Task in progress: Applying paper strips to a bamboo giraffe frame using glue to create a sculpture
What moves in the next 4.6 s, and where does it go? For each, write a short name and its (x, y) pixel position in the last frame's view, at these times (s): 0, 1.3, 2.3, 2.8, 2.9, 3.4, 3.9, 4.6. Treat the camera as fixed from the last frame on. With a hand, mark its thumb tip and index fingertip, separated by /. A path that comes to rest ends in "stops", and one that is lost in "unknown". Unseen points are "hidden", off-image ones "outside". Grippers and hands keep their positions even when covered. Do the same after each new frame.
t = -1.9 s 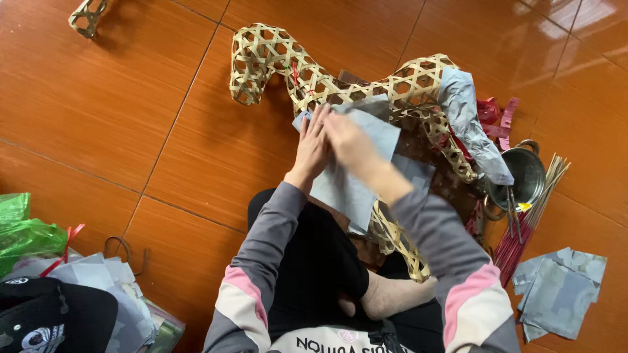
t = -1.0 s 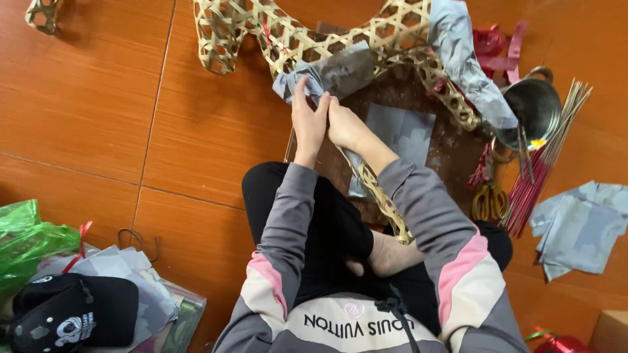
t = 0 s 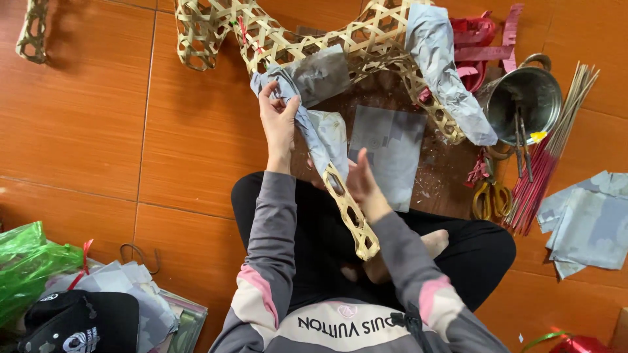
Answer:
woven bamboo giraffe frame: (312, 57) (309, 73) (287, 38) (285, 34) (279, 33) (270, 32) stops
grey-blue patterned paper sheet: (314, 132) (295, 128) (316, 99) (362, 93) (349, 103) (349, 113) stops
pair of wooden glue sticks: (523, 142) (523, 142) (523, 142) (530, 131) (526, 126) (516, 155) (507, 157) (377, 179)
left hand: (295, 97)/(272, 83) (308, 138)/(289, 128) (309, 175)/(307, 174) (337, 111)/(331, 98) (324, 101)/(326, 100) (358, 188)/(348, 185) (363, 171)/(361, 168) (356, 168)/(353, 169)
right hand: (366, 148)/(319, 148) (312, 174)/(308, 177) (394, 259)/(370, 167) (541, 154)/(545, 143) (534, 151)/(533, 148) (516, 193)/(508, 185) (502, 203)/(495, 192) (390, 225)/(389, 199)

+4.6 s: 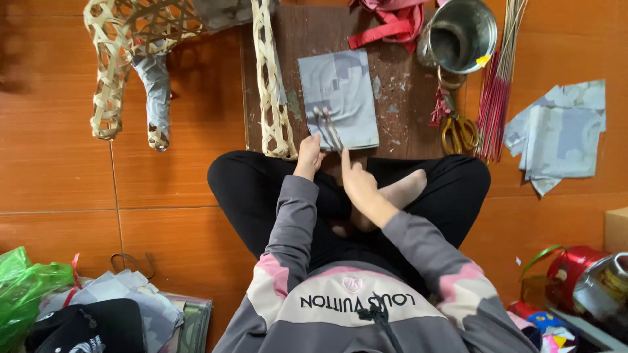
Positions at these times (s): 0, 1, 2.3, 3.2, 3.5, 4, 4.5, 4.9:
woven bamboo giraffe frame: (182, 18) (182, 18) (182, 18) (206, 6) outside (197, 2) (211, 17) (212, 18)
grey-blue patterned paper sheet: (339, 100) (336, 103) (339, 115) (363, 133) (369, 120) (282, 74) (270, 68) (267, 71)
pair of wooden glue sticks: (331, 132) (371, 90) (454, 66) stops
left hand: (316, 134)/(316, 137) (313, 136)/(317, 142) (318, 149)/(298, 142) (262, 91)/(286, 92) (288, 64)/(294, 69) (213, 72)/(231, 63) (238, 87)/(239, 92) (249, 93)/(251, 99)
right hand: (354, 174)/(347, 150) (387, 126)/(388, 113) (367, 75)/(377, 57) (402, 123)/(397, 130) (406, 74)/(388, 79) outside/(297, 4) outside/(295, 2) (253, 27)/outside

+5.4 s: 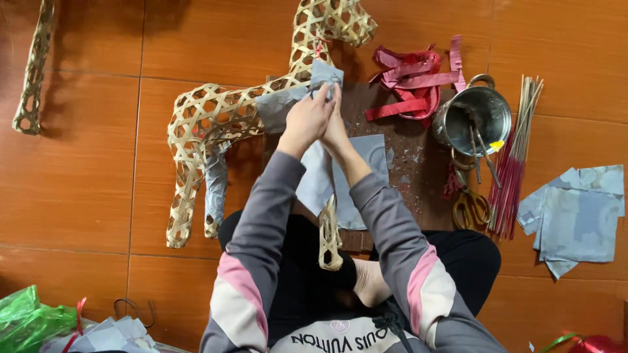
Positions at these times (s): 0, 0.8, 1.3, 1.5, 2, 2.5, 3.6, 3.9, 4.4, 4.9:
woven bamboo giraffe frame: (263, 108) (256, 107) (259, 107) (263, 107) (262, 104) (262, 102) (335, 21) stops
grey-blue patterned paper sheet: (314, 172) (321, 155) (320, 124) (322, 120) (323, 116) (323, 117) (417, 52) stops
pair of wooden glue sticks: (481, 155) (481, 155) (481, 155) (481, 155) (481, 155) (481, 155) (491, 136) (472, 146) (498, 166) (475, 162)
left hand: (334, 102)/(330, 87) (323, 105)/(315, 75) (311, 133)/(301, 120) (311, 158)/(307, 145) (339, 147)/(319, 128) (322, 141)/(288, 118) (339, 204)/(326, 197) (340, 209)/(329, 204) (327, 196)/(323, 193) (325, 194)/(322, 189)
right hand: (307, 122)/(337, 83) (347, 166)/(310, 148) (319, 151)/(328, 126) (308, 157)/(311, 136) (328, 187)/(320, 183) (331, 183)/(330, 175) (494, 155)/(496, 144) (471, 153)/(469, 155) (483, 199)/(479, 187) (464, 192)/(462, 180)

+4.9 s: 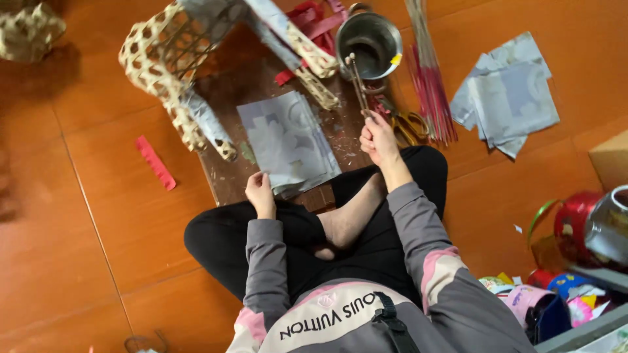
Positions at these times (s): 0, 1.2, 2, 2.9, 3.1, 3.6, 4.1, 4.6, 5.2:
woven bamboo giraffe frame: (201, 24) (201, 24) (201, 24) (201, 24) (201, 24) (201, 34) (230, 85) stops
grey-blue patterned paper sheet: (278, 47) (278, 47) (278, 47) (278, 47) (278, 47) (264, 61) (283, 85) stops
grey-blue patterned paper sheet: (270, 15) (270, 15) (270, 15) (270, 15) (270, 15) (266, 16) (279, 55) (292, 55) (291, 56)
grey-blue patterned paper sheet: (283, 140) (281, 135) (284, 138) (281, 147) (262, 154) (283, 183) (243, 198) (258, 185) (239, 185)
pair of wooden glue sticks: (358, 86) (294, 187) (265, 133) (369, 72) stops
left hand: (265, 175)/(262, 172) (274, 164)/(278, 164) (272, 167)/(277, 167) (273, 171)/(278, 168) (267, 172)/(271, 179) (206, 147)/(212, 152) (176, 177)/(171, 165) (220, 156)/(205, 146) (206, 171)/(178, 164)
right hand: (366, 117)/(362, 108) (324, 222)/(313, 199) (290, 155)/(282, 140) (334, 128)/(326, 90) (286, 174)/(274, 171) (280, 136)/(254, 156) (187, 148)/(199, 140) (204, 137)/(205, 130) (216, 167)/(224, 149)

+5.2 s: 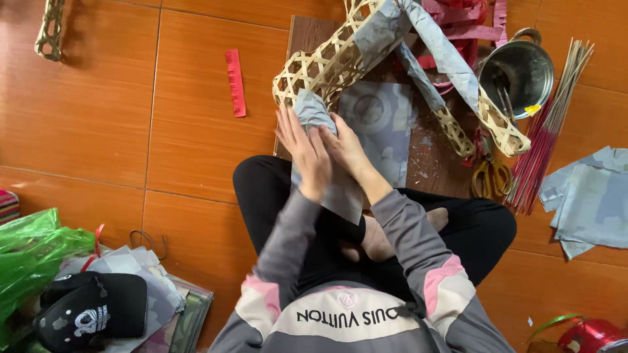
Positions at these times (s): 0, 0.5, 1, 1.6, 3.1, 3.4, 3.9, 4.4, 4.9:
woven bamboo giraffe frame: (353, 47) (350, 75) (359, 67) (360, 51) (362, 47) (360, 49) (356, 41) (348, 48) (221, 85)
grey-blue patterned paper sheet: (417, 76) (421, 91) (430, 88) (428, 75) (428, 73) (425, 74) (420, 78) (412, 85) (304, 132)
grey-blue patterned paper sheet: (444, 51) (463, 90) (470, 85) (470, 68) (463, 59) (458, 57) (448, 49) (436, 50) (313, 96)
grey-blue patterned paper sheet: (329, 157) (326, 142) (333, 142) (335, 137) (335, 138) (334, 140) (331, 137) (318, 137) (167, 141)
pair of wooden glue sticks: (506, 103) (506, 103) (506, 103) (506, 103) (516, 105) (483, 144) (483, 145) (507, 111) (507, 111)
left hand: (311, 129)/(291, 109) (347, 140)/(303, 136) (354, 144)/(337, 134) (349, 141)/(339, 137) (322, 144)/(340, 136) (324, 139)/(343, 130) (338, 139)/(331, 134) (349, 179)/(342, 164) (209, 179)/(214, 177)
right hand: (316, 128)/(327, 111) (336, 159)/(342, 145) (364, 217)/(378, 171) (348, 145)/(355, 138) (522, 145)/(517, 130) (489, 180)/(481, 168) (483, 176)/(489, 166) (494, 163)/(526, 152) (451, 170)/(449, 155)

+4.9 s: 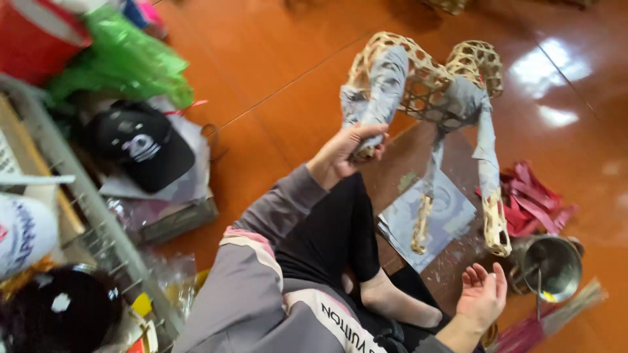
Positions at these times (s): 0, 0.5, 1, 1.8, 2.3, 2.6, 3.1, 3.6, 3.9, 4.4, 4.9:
woven bamboo giraffe frame: (437, 93) (204, 57) (167, 15) (125, 14) (251, 51) stops
grey-blue patterned paper sheet: (435, 162) (275, 85) (244, 67) (198, 41) (205, 32) (205, 32) hidden hidden hidden hidden hidden
grey-blue patterned paper sheet: (486, 142) (271, 39) outside (209, 3) (254, 40) (254, 40) (254, 40) (254, 40) (254, 40) hidden hidden
grey-blue patterned paper sheet: (386, 90) (197, 105) (197, 11) (111, 22) (113, 17) hidden hidden hidden hidden hidden hidden
red fringed paper strip: (372, 107) (372, 107) (372, 107) (372, 107) (372, 107) (372, 107) (362, 117) (428, 146) (539, 191) (548, 207) (548, 207)
left hand: (385, 129)/(382, 132) (235, 120)/(238, 121) (233, 18)/(232, 26) (119, 19)/(119, 24) (191, 75)/(208, 82) (336, 104)/(338, 99) (375, 96)/(374, 90) (427, 138)/(426, 133) (411, 124)/(411, 119) (438, 42)/(450, 17) (440, 29)/(443, 6)
right hand: (491, 274)/(495, 264) (467, 255)/(463, 248) (450, 252)/(446, 247) (427, 235)/(423, 234) (401, 222)/(404, 222) (392, 181)/(391, 187) (409, 151)/(410, 149) (427, 142)/(439, 132) (509, 184)/(547, 168) (432, 135)/(438, 129) (435, 137)/(439, 131)

